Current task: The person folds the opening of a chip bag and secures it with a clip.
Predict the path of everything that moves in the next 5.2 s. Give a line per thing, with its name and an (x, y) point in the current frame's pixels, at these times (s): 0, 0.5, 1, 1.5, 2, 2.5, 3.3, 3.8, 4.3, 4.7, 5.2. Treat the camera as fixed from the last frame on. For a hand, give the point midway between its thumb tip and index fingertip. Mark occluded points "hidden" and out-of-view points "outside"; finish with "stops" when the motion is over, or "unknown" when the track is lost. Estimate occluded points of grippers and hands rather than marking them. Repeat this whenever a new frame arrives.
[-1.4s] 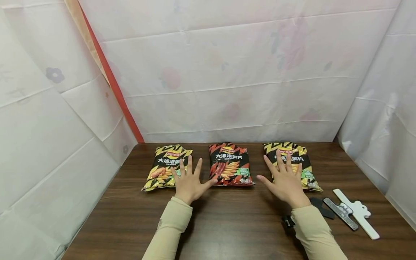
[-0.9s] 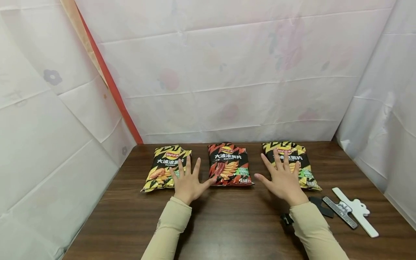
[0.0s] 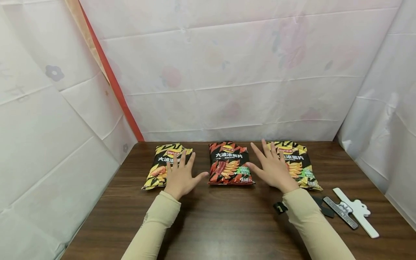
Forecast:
left hand: (195, 163) (174, 160) (154, 161) (146, 165) (146, 167) (147, 168) (146, 168) (146, 167) (150, 168) stops
right hand: (244, 154) (223, 146) (203, 150) (188, 157) (181, 165) (180, 167) (180, 167) (182, 166) (184, 165) (184, 167) (186, 168)

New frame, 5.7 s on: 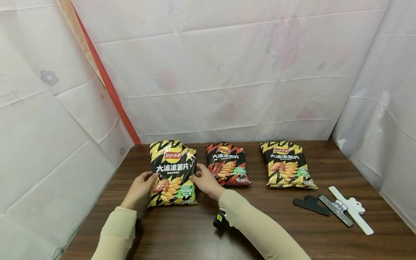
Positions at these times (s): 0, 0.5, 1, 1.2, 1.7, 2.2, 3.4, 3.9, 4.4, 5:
yellow and black chip bag: (173, 174) (177, 176) (184, 178) (187, 180) (194, 182) (202, 183) (222, 181) (227, 182) stops
left hand: (149, 173) (153, 174) (159, 176) (162, 177) (169, 179) (176, 180) (196, 179) (202, 179) stops
right hand: (187, 170) (192, 170) (199, 172) (203, 172) (210, 174) (218, 175) (239, 173) (245, 174) (248, 167) (246, 163)

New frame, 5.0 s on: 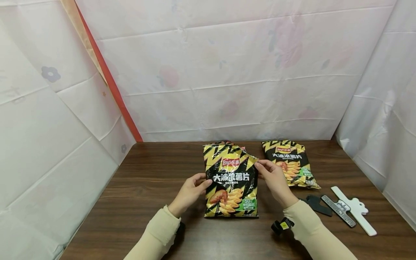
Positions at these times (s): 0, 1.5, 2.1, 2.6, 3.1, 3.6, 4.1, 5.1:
left hand: (205, 178) (198, 158) (203, 139) (218, 136) (230, 145) (229, 148) stops

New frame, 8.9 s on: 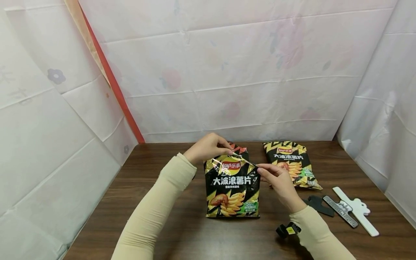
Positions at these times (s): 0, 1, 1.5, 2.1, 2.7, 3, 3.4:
right hand: (253, 167) (247, 171) (248, 172) (248, 171) (248, 171) (252, 171) (266, 167)

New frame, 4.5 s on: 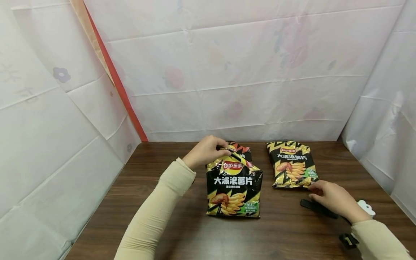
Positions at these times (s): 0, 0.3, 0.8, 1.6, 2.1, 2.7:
black bag clip: (318, 207) (318, 207) (319, 206) (318, 203) (318, 195) (309, 178)
right hand: (305, 195) (307, 198) (313, 199) (313, 199) (313, 193) (306, 174)

